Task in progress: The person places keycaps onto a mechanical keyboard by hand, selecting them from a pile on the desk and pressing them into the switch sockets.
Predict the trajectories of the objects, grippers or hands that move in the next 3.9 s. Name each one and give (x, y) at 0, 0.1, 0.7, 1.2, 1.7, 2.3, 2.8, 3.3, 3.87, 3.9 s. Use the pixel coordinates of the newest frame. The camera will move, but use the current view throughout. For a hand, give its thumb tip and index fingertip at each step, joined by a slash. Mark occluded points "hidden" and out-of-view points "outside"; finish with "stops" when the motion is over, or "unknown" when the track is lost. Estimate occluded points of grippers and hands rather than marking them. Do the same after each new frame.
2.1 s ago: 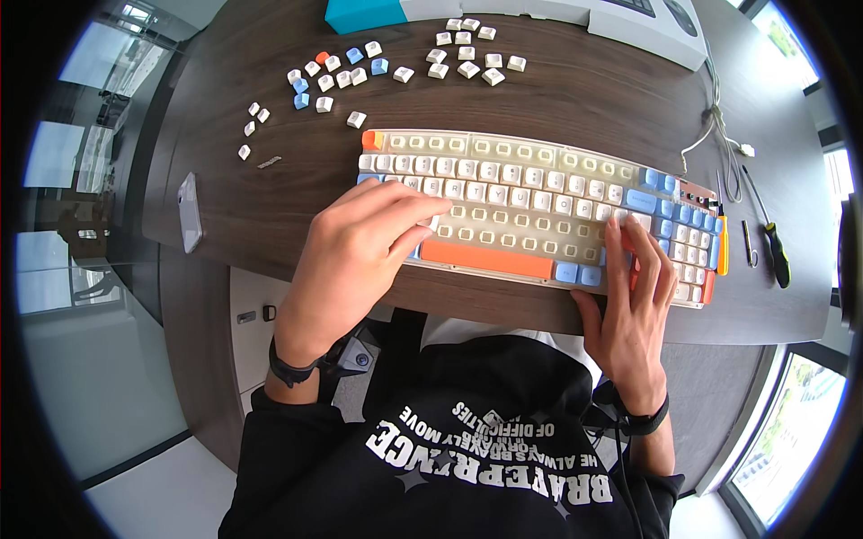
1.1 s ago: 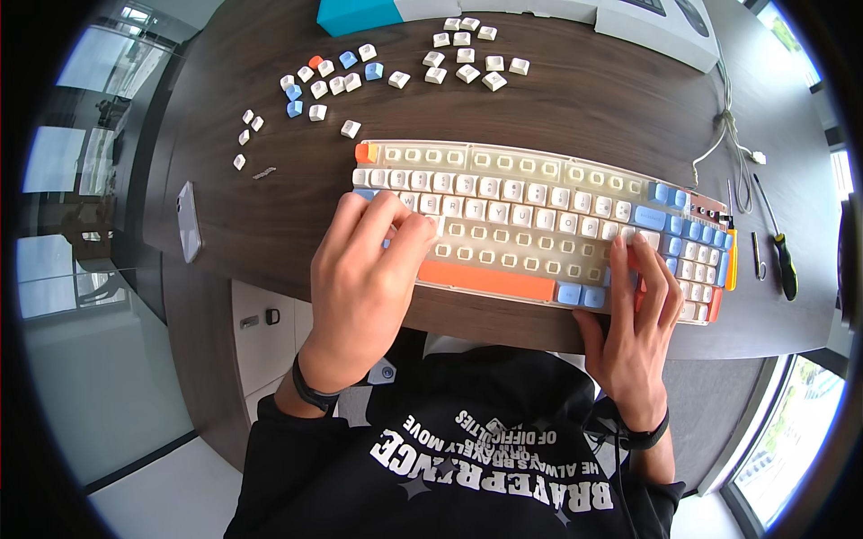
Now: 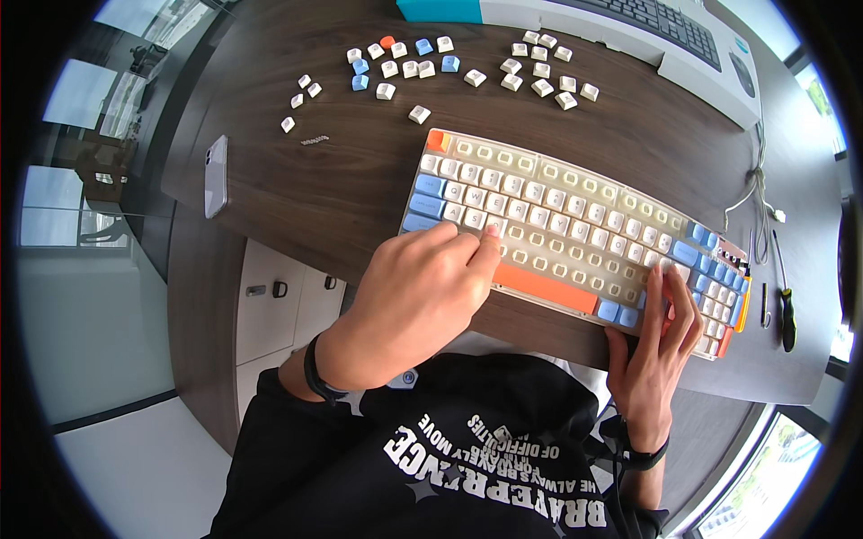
white keycap: (519, 50) (519, 50) (519, 50) (519, 50) (519, 50) (515, 51) (512, 51) (506, 54) (506, 233) (505, 229)
left hand: (478, 262)/(491, 235) (480, 262)/(492, 235) (484, 278)/(492, 241) (481, 282)/(492, 240) (490, 285)/(487, 237) (527, 66)/(518, 47) (509, 57)/(500, 45) (505, 53)/(499, 44) (476, 239)/(491, 215) (479, 241)/(492, 217)

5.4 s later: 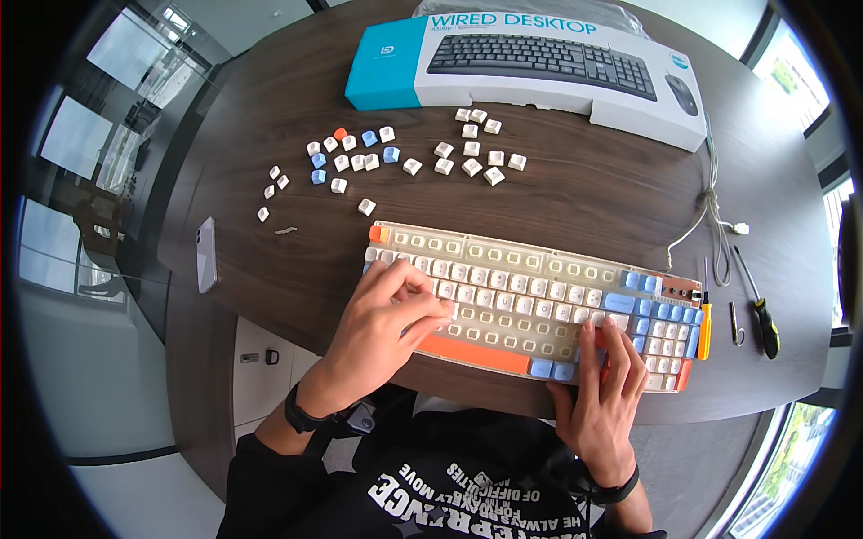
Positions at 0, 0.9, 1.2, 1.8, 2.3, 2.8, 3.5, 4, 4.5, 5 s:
white keycap: (477, 116) (477, 116) (477, 116) (478, 115) (476, 306) (468, 312) stops
left hand: (441, 322)/(446, 312) (405, 197)/(447, 174) (470, 108)/(475, 97) (474, 117)/(473, 109) (461, 313)/(472, 293) (457, 320)/(464, 306) (461, 318)/(463, 310) (455, 343)/(461, 317) (447, 312)/(450, 300) (449, 114)/(462, 98)

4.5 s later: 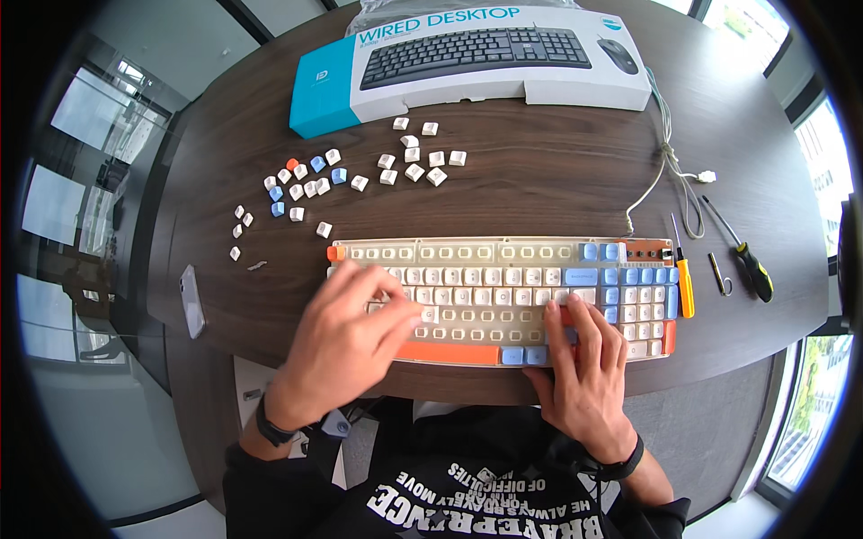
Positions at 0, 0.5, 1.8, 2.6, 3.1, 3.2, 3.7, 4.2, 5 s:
white keycap: (401, 123) (401, 123) (445, 313) stops
left hand: (411, 316)/(411, 305) (389, 125)/(399, 108) (441, 324)/(439, 305) (442, 319)/(439, 310) (445, 318)/(444, 315) (441, 320)/(447, 314) (403, 360)/(448, 315) (422, 353)/(446, 316) (406, 345)/(445, 321)

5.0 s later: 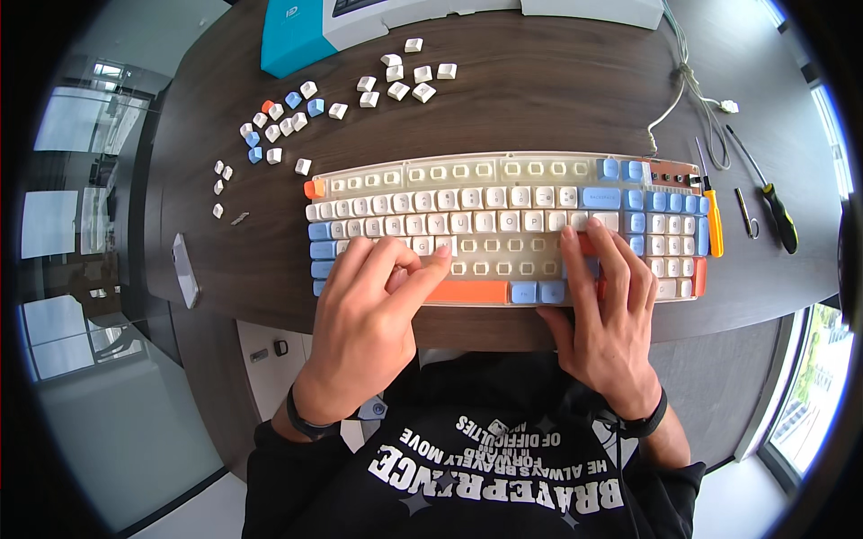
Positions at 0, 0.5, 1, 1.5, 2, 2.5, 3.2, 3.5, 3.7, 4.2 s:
white keycap: (413, 44) (413, 44) (412, 52) (436, 187) (468, 246) stops
left hand: (400, 285)/(443, 254) (380, 61)/(395, 40) (412, 47)/(406, 42) (420, 196)/(425, 166) (461, 258)/(469, 238) (462, 256)/(466, 238) (457, 267)/(465, 250) (452, 268)/(467, 249) (441, 280)/(466, 250) (458, 285)/(465, 248)

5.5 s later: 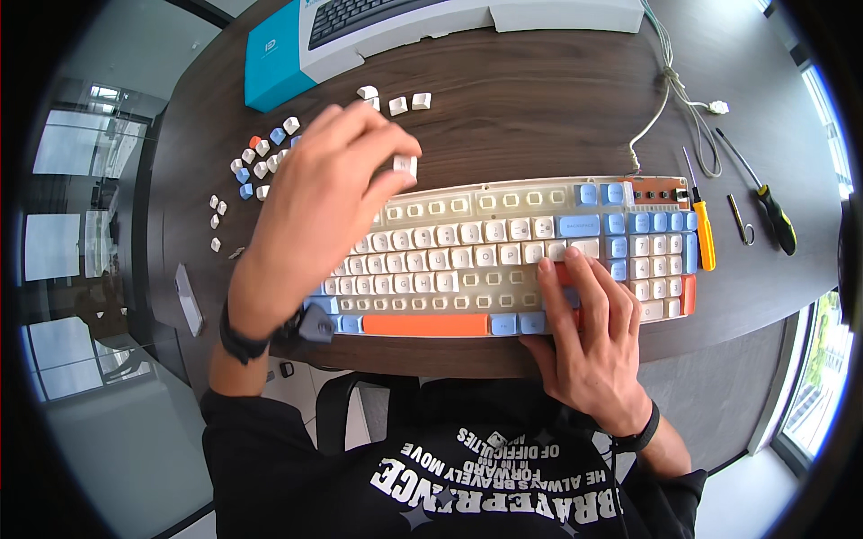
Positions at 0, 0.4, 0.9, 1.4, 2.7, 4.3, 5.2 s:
white keycap: (405, 166) (472, 275) (474, 286) (469, 279) stops
white keycap: (373, 124) (373, 124) (373, 124) (373, 124) (373, 124) (490, 277) (493, 276)
left hand: (403, 179)/(403, 157) (466, 288)/(472, 267) (467, 293)/(472, 274) (459, 300)/(469, 280) (397, 254)/(409, 231) (482, 285)/(490, 266) (482, 300)/(493, 274)

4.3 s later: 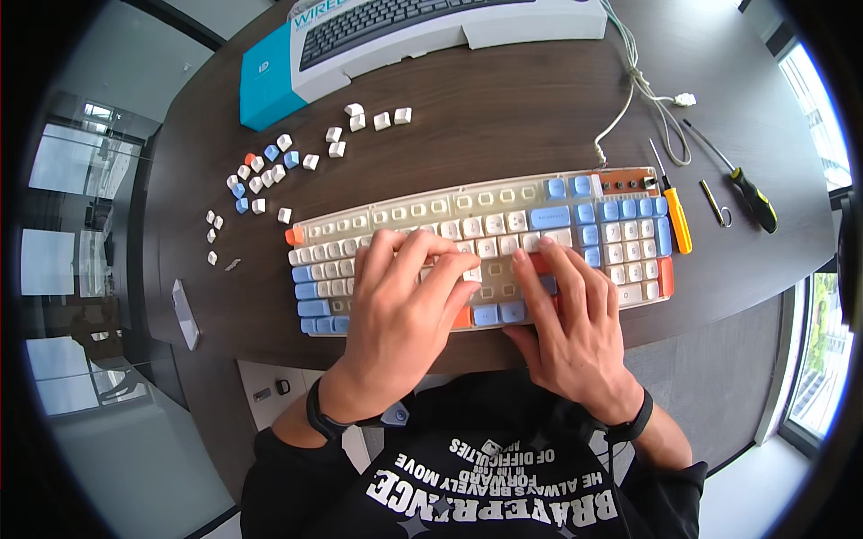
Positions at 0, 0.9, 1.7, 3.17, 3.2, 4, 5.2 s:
white keycap: (402, 116) (402, 116) (402, 116) (402, 116) (402, 116) (402, 116) (500, 275)
left hand: (465, 283)/(471, 263) (467, 297)/(475, 271) (473, 322)/(482, 278) (381, 134)/(382, 109) (381, 135)/(382, 111) (407, 130)/(401, 110) (486, 286)/(493, 266)

